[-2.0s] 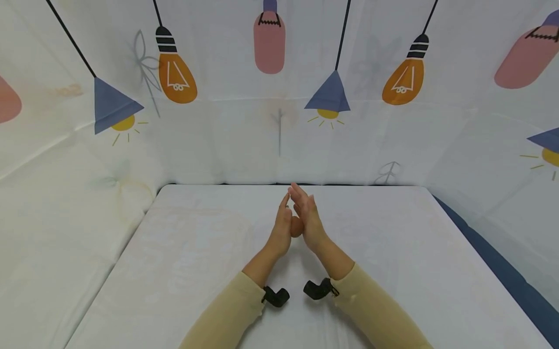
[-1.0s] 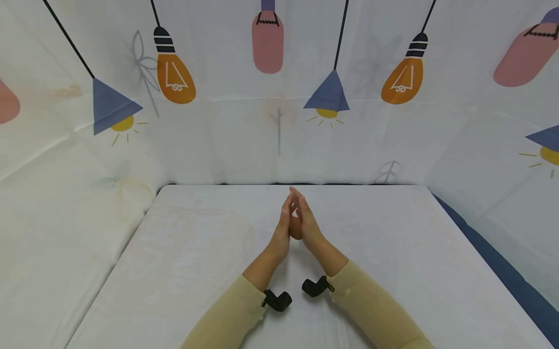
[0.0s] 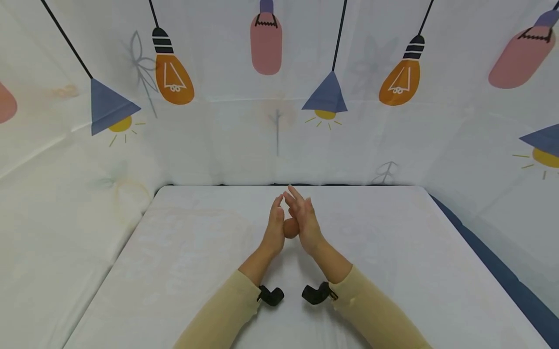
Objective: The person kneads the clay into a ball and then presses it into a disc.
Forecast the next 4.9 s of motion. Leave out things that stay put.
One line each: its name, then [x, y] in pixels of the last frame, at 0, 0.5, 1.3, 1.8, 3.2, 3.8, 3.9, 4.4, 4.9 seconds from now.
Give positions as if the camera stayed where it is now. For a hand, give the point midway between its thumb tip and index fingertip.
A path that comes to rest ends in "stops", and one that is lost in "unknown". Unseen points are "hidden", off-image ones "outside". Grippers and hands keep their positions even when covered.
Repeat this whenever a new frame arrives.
left hand: [281, 200] [293, 205] [282, 197] [278, 197] [279, 197] [284, 201] [287, 203] stops
right hand: [299, 191] [305, 183] [288, 196] [292, 195] [285, 198] [298, 191] [302, 190] [305, 187] [297, 193]

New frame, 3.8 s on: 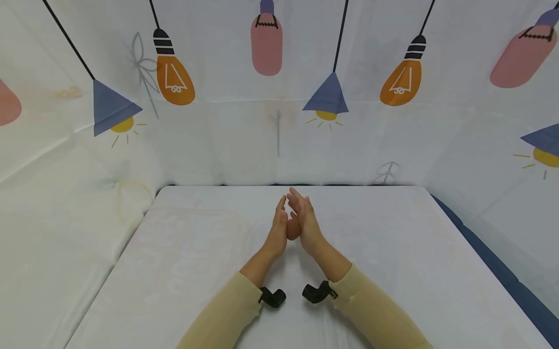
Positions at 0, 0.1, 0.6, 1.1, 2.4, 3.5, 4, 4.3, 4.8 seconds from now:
right hand: [298, 192] [302, 190] [306, 188] [298, 193] [306, 185] [285, 202] [304, 191] [311, 187] [302, 192]

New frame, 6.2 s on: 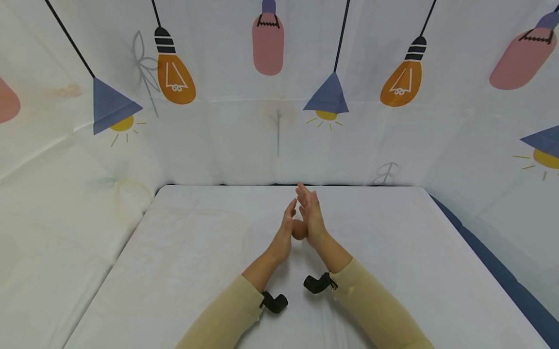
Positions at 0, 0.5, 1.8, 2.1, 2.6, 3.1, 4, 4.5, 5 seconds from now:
brown clay ball: [299, 230] [292, 232] [297, 232] [295, 233] [286, 233] [293, 233] [288, 235] [286, 232] [295, 231]
left hand: [293, 207] [284, 202] [292, 206] [290, 204] [271, 196] [284, 202] [279, 198] [273, 199] [287, 203]
right hand: [306, 187] [292, 198] [305, 189] [296, 192] [287, 200] [302, 189] [288, 199] [296, 196] [308, 189]

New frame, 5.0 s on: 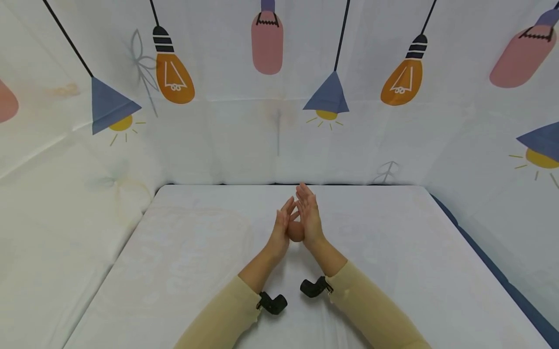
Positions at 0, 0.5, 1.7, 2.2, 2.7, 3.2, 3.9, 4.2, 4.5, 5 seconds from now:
left hand: [286, 203] [283, 200] [288, 204] [281, 198] [273, 197] [277, 202] [289, 206] [286, 202] [282, 199] [280, 199]
right hand: [308, 189] [291, 198] [306, 189] [291, 200] [289, 201] [300, 194] [307, 191] [301, 195] [292, 200] [294, 196]

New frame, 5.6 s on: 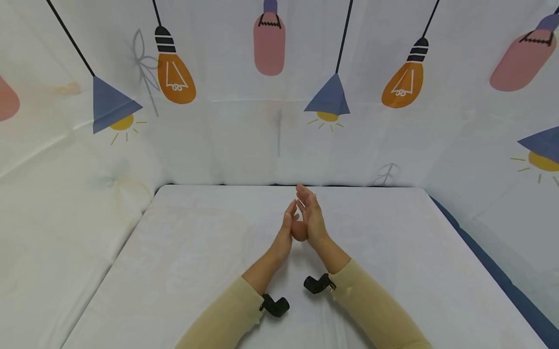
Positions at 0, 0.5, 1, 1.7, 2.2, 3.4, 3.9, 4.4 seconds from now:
brown clay ball: [300, 231] [292, 232] [289, 236] [298, 233] [291, 234] [299, 233] [295, 235] [293, 234]
left hand: [292, 206] [280, 200] [277, 200] [290, 206] [279, 199] [294, 206] [290, 202] [286, 201]
right hand: [307, 189] [289, 201] [291, 203] [302, 191] [289, 203] [303, 194] [298, 200] [300, 200]

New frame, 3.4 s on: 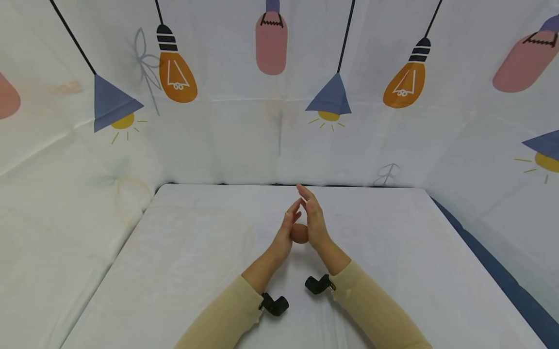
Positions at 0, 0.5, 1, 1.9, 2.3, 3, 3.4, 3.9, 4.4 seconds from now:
left hand: [295, 205] [291, 202] [287, 201] [285, 201] [271, 197] [288, 202] [287, 202] [279, 198] [287, 202]
right hand: [304, 194] [299, 200] [301, 200] [297, 195] [287, 206] [300, 198] [299, 197] [289, 211] [299, 201]

